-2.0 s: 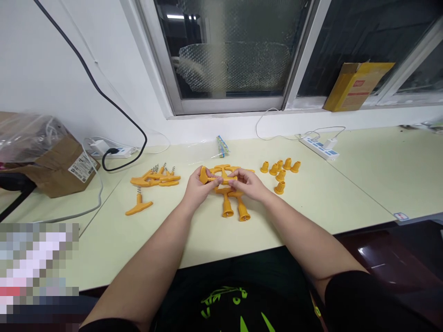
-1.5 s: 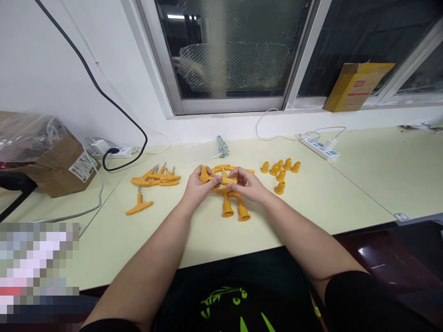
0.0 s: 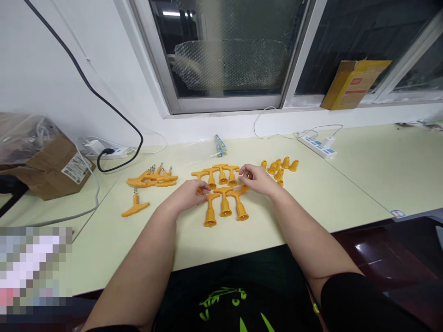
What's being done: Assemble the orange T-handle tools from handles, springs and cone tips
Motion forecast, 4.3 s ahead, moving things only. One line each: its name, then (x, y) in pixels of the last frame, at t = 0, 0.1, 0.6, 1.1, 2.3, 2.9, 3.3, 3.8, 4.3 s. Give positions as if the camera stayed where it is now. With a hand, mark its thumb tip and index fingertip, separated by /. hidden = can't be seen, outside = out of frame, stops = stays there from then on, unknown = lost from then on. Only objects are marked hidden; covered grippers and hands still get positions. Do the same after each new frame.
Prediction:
orange T-handle with metal spiral: (165, 183) (165, 183) (165, 183) hidden (156, 164) (204, 171) (205, 171) (205, 171) (208, 179)
orange cone tip: (280, 184) (280, 184) (280, 184) (280, 184) (258, 180) (240, 171) (242, 168) (243, 169) (232, 178)
left hand: (209, 199)/(210, 194) (209, 199)/(211, 195) (200, 187)/(202, 186) (176, 185)/(177, 177) (160, 166)/(157, 161) (204, 171)/(201, 162) (206, 171)/(203, 163) (206, 171)/(204, 163) (212, 172)/(210, 167)
right hand: (240, 180)/(240, 178) (240, 183)/(240, 181) (236, 202)/(234, 199) (238, 192)/(235, 192) (259, 184)/(257, 179) (242, 176)/(243, 170) (245, 173)/(245, 166) (244, 173)/(245, 167) (236, 181)/(235, 175)

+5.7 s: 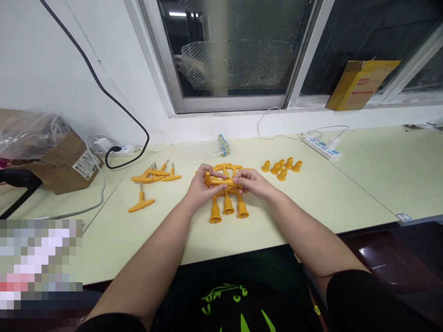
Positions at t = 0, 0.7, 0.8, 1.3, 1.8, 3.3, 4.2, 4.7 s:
orange T-handle with metal spiral: (211, 180) (215, 183) (215, 183) (217, 185) (239, 180) (252, 197) stops
orange cone tip: (234, 183) (236, 190) (237, 191) (239, 197) (252, 197) (258, 212) stops
orange T-handle with metal spiral: (172, 176) (172, 176) (172, 176) (172, 176) (172, 176) hidden (206, 173) (207, 173)
orange cone tip: (282, 174) (282, 174) (282, 174) (282, 174) (282, 174) (284, 165) (248, 172) (243, 171)
left hand: (228, 186)/(212, 177) (230, 187)/(217, 177) (231, 189)/(220, 179) (229, 188)/(223, 180) (207, 171)/(206, 166) unknown
right hand: (233, 181)/(235, 182) (230, 179)/(231, 187) (230, 182)/(230, 190) (231, 190)/(228, 191) (242, 188)/(241, 178) (277, 166)/(281, 164) (247, 177)/(244, 168) (243, 176)/(241, 170)

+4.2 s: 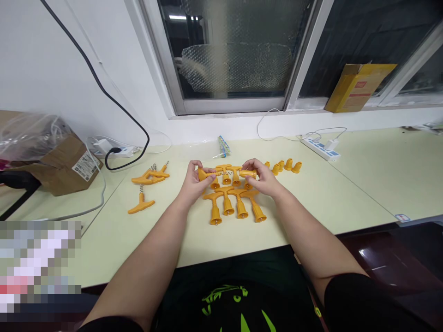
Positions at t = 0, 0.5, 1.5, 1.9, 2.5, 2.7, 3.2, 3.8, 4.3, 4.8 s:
orange T-handle with metal spiral: (206, 174) (208, 174) (213, 181) (214, 182) (212, 182) (215, 183) (214, 182) (213, 182) (196, 179) (198, 205)
orange cone tip: (248, 173) (243, 172) (237, 180) (236, 184) (236, 183) (239, 185) (238, 183) (236, 187) (187, 200) (195, 228)
left hand: (216, 176)/(201, 169) (220, 176)/(205, 166) (230, 186)/(214, 177) (230, 188)/(213, 183) (228, 185)/(211, 180) (230, 188)/(213, 183) (230, 186)/(212, 180) (226, 184)/(212, 175) (202, 176)/(198, 175) (203, 206)/(195, 202)
right hand: (247, 179)/(244, 169) (243, 177)/(242, 171) (235, 185)/(234, 179) (232, 176)/(234, 182) (232, 178)/(235, 184) (234, 175)/(235, 186) (236, 170)/(233, 180) (230, 179)/(234, 183) (247, 169)/(250, 167) (269, 163)/(269, 162)

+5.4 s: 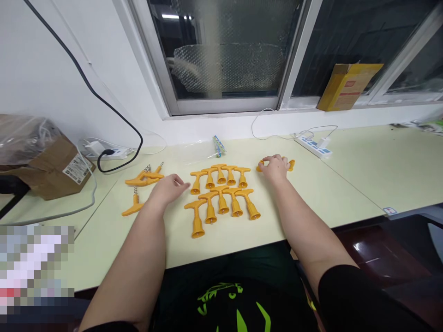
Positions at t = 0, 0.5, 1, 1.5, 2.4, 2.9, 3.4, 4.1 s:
orange T-handle with metal spiral: (156, 173) (157, 172) (200, 174) (209, 181) (227, 172) (224, 167) (224, 166) (215, 174)
orange cone tip: (260, 166) (258, 159) (235, 167) (233, 176) (240, 179) (242, 175) (243, 174) (234, 176)
left hand: (189, 187)/(181, 186) (165, 176)/(162, 174) (194, 164)/(199, 168) (207, 170)/(210, 175) unknown
right hand: (261, 164)/(263, 162) (258, 159)/(260, 158) (237, 169)/(238, 165) (230, 183)/(229, 175) (236, 173)/(233, 177) (240, 170)/(239, 173) (239, 168)/(239, 173) (232, 173)/(235, 175)

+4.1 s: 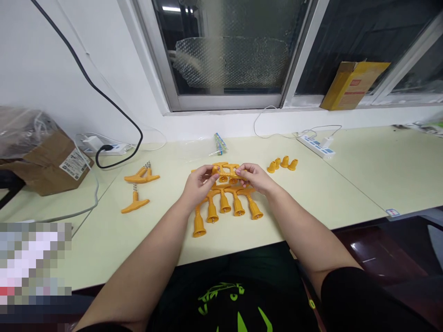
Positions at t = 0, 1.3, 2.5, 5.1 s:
orange T-handle with metal spiral: (218, 172) (219, 173) (259, 152) (261, 186)
orange cone tip: (237, 175) (238, 177) (256, 168) (267, 198)
left hand: (220, 175)/(219, 170) (220, 174)/(221, 168) (180, 171)/(179, 164) unknown
right hand: (234, 172)/(237, 174) (233, 175)/(235, 179) (252, 161)/(261, 157) (263, 204)/(264, 202)

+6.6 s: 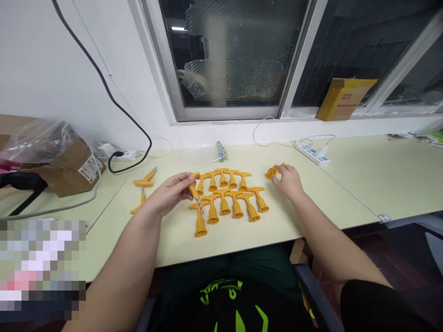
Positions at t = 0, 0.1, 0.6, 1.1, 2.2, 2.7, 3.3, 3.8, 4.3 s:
orange T-handle with metal spiral: (194, 185) (195, 172) (203, 178) (207, 177) (209, 179) (209, 179) (210, 180) (195, 171) (178, 185)
orange cone tip: (270, 172) (271, 172) (255, 169) (237, 175) (231, 179) (231, 179) (232, 180) (205, 175) (175, 199)
left hand: (198, 178)/(198, 179) (199, 169)/(198, 171) (211, 174)/(202, 175) (218, 178)/(208, 176) (225, 183)/(210, 178) (225, 182)/(210, 178) (226, 183)/(215, 179) (206, 174)/(190, 166) (181, 188)/(175, 181)
right hand: (273, 176)/(274, 168) (271, 172)/(273, 168) (253, 174)/(250, 168) (237, 182)/(236, 174) (233, 182)/(234, 179) (233, 185)/(233, 178) (234, 183)/(234, 178) (240, 176)/(242, 173) (253, 174)/(256, 174)

